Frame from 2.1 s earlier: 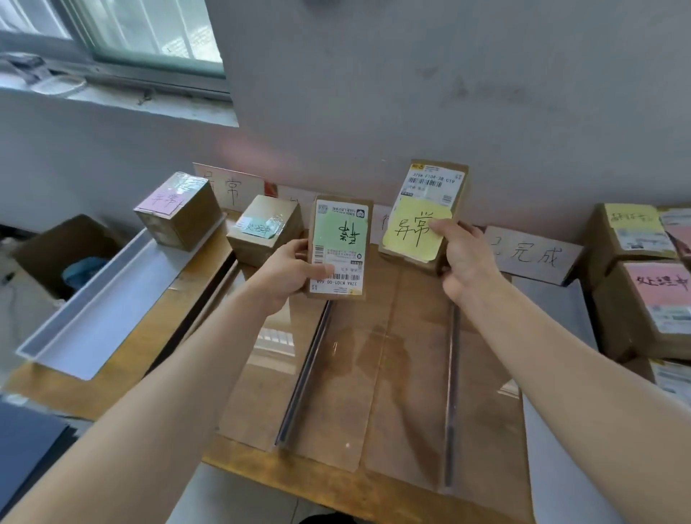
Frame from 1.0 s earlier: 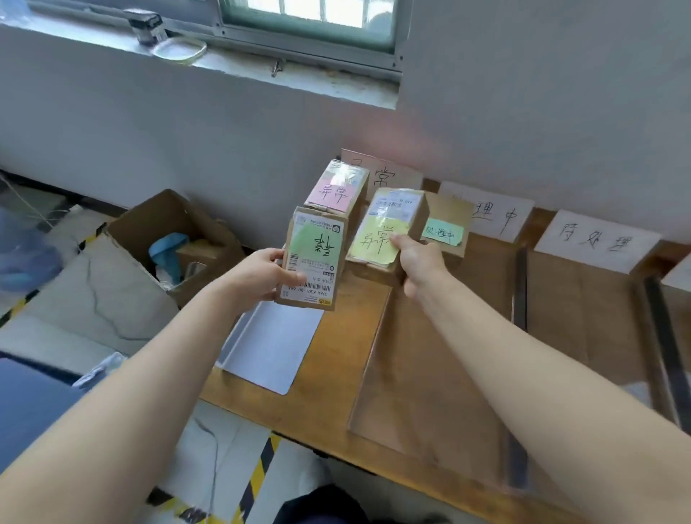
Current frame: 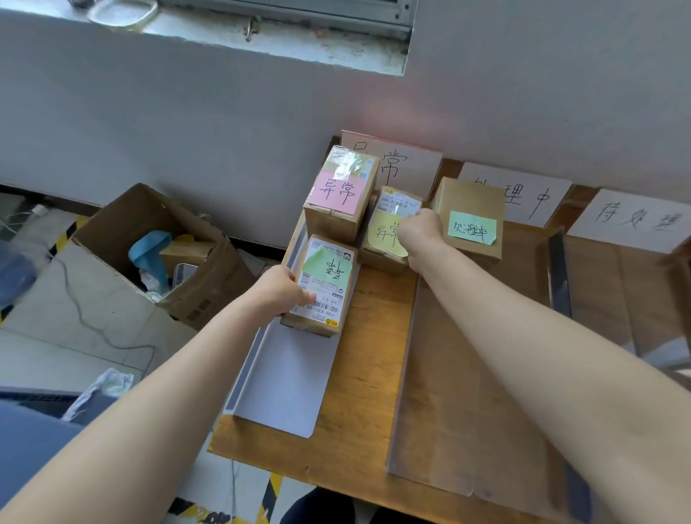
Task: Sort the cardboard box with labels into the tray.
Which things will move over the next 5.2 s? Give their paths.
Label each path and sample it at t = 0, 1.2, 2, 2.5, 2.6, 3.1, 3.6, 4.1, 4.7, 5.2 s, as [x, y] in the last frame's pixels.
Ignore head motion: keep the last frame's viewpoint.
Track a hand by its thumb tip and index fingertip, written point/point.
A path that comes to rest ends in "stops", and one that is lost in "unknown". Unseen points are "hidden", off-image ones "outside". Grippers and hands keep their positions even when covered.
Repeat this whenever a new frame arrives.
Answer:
left hand: [318, 297]/[308, 293] outside unknown
right hand: [408, 225]/[409, 216] outside unknown

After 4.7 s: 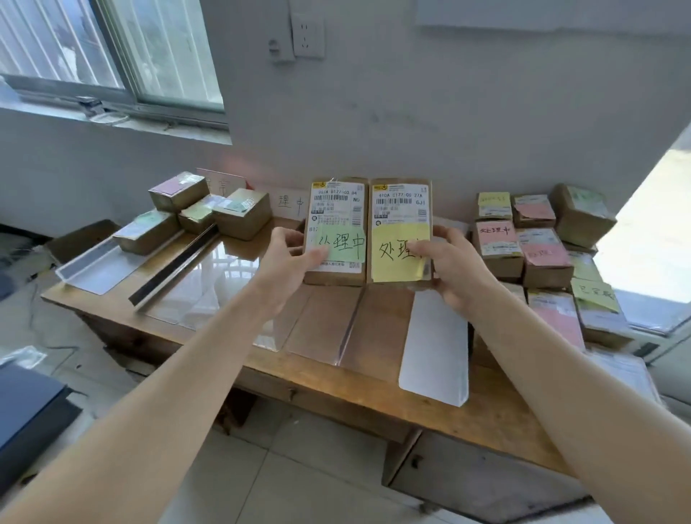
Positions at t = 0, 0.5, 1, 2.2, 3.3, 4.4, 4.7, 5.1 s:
box with green 处理中 note: [337, 231] [249, 222] [241, 213] [216, 249] stops
box with yellow 处理中 note: [401, 231] [303, 221] [287, 209] [270, 220] stops
left hand: [330, 248]/[310, 239] [239, 237]/[228, 219] [233, 224]/[221, 209] [199, 242]/[200, 238] [234, 134]/[241, 123] [368, 199]/[373, 181] [449, 248]/[453, 226] [579, 271]/[573, 248]
right hand: [407, 244]/[421, 231] [304, 229]/[316, 215] [300, 218]/[295, 205] [275, 223]/[274, 220] [263, 142]/[274, 133] [407, 223]/[428, 203] [509, 266]/[531, 240] [637, 276]/[646, 257]

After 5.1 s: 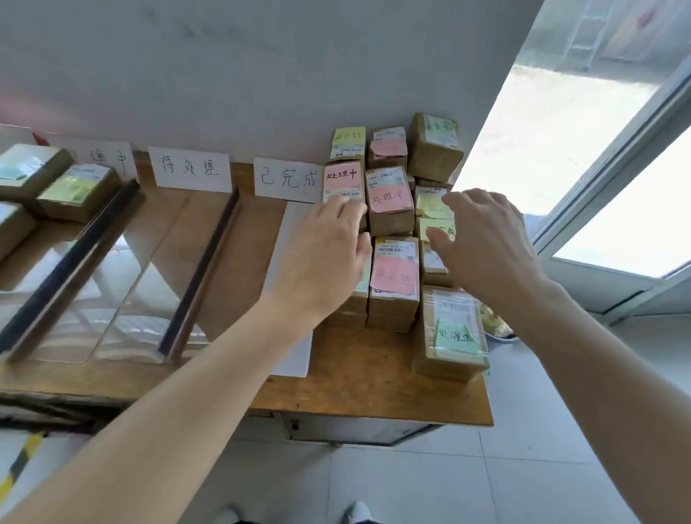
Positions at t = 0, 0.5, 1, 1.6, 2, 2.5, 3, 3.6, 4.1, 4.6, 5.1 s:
box with bold pink 处理中 note: [343, 184] [343, 184] [346, 192] [327, 179] [220, 195] outside outside outside outside outside outside
box with thin-lettered pink 处理中 note: [390, 199] [390, 199] [389, 196] [379, 179] [291, 183] [69, 198] outside [11, 228] [27, 240] stops
left hand: [369, 227]/[366, 198] [345, 194]/[337, 182] [351, 195]/[344, 196] [338, 188]/[317, 179] [227, 223]/[200, 198] outside outside outside outside outside outside
right hand: [430, 225]/[444, 199] [404, 197]/[418, 186] [388, 198]/[398, 199] [386, 188]/[392, 178] [311, 206]/[314, 177] [90, 239]/[94, 181] outside outside/[32, 212] [20, 238]/[50, 229] outside outside

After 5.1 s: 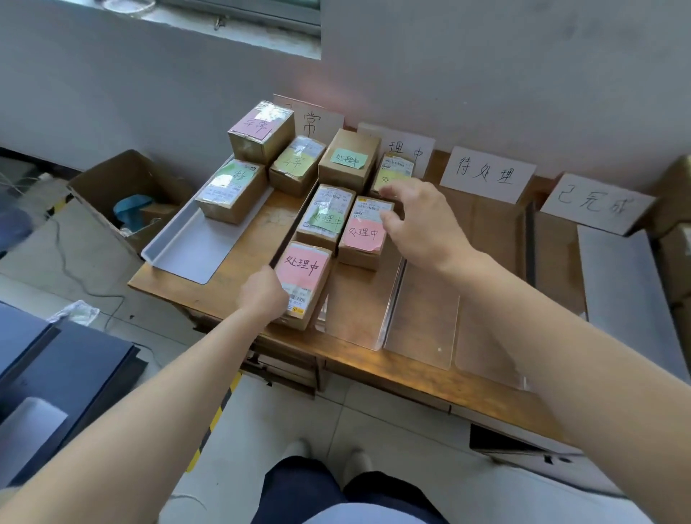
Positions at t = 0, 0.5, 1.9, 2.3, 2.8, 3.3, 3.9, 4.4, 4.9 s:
box with green 待处理 note: outside outside outside outside outside outside outside [603, 285] [513, 257]
box with pink 待处理 note: outside outside outside outside outside outside outside [675, 290] [578, 263]
left hand: [279, 292]/[271, 282] [442, 155]/[462, 122] outside outside outside outside outside [614, 325]/[585, 295] [513, 289]/[486, 258]
right hand: [383, 207]/[380, 183] [502, 204]/[518, 163] outside outside outside outside outside outside [614, 270]/[609, 261]

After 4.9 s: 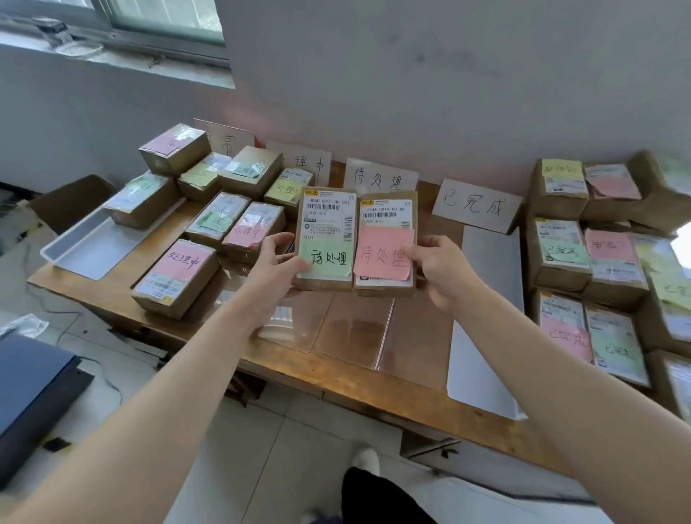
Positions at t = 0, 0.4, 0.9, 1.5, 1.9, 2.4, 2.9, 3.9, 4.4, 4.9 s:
box with green 待处理 note: [326, 238] [334, 210] [348, 207] [347, 203] [348, 210] stops
box with pink 待处理 note: [387, 242] [392, 218] [385, 210] [382, 218] stops
left hand: [311, 261]/[298, 238] [323, 220]/[312, 207] [336, 208]/[329, 199] [332, 188]/[331, 181] [381, 109]/[390, 97] [525, 58]/[534, 25] outside outside outside/[660, 402] outside
right hand: [405, 245]/[412, 240] [404, 221]/[410, 218] [396, 211]/[400, 212] [401, 184]/[408, 181] [415, 121]/[428, 101] [547, 87]/[580, 48] outside outside outside outside

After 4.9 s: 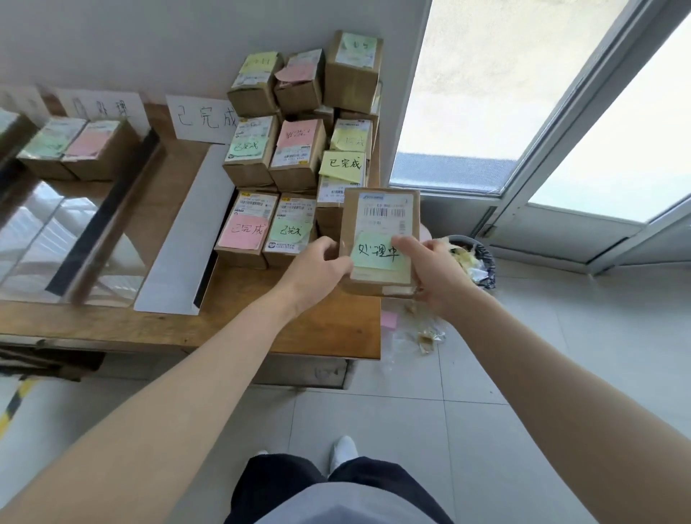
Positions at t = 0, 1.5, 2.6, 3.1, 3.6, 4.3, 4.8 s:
larger taped box with green 处理中 note: [380, 240] [423, 171] [161, 106] outside outside outside outside
box with yellow 已完成 note: [340, 184] [358, 160] [35, 137] outside outside outside outside
left hand: [352, 261]/[356, 258] [346, 162]/[339, 165] [15, 166]/[9, 152] outside outside outside outside
right hand: [392, 239]/[405, 248] [440, 161]/[432, 173] [171, 96]/[183, 105] outside/[28, 133] outside outside outside

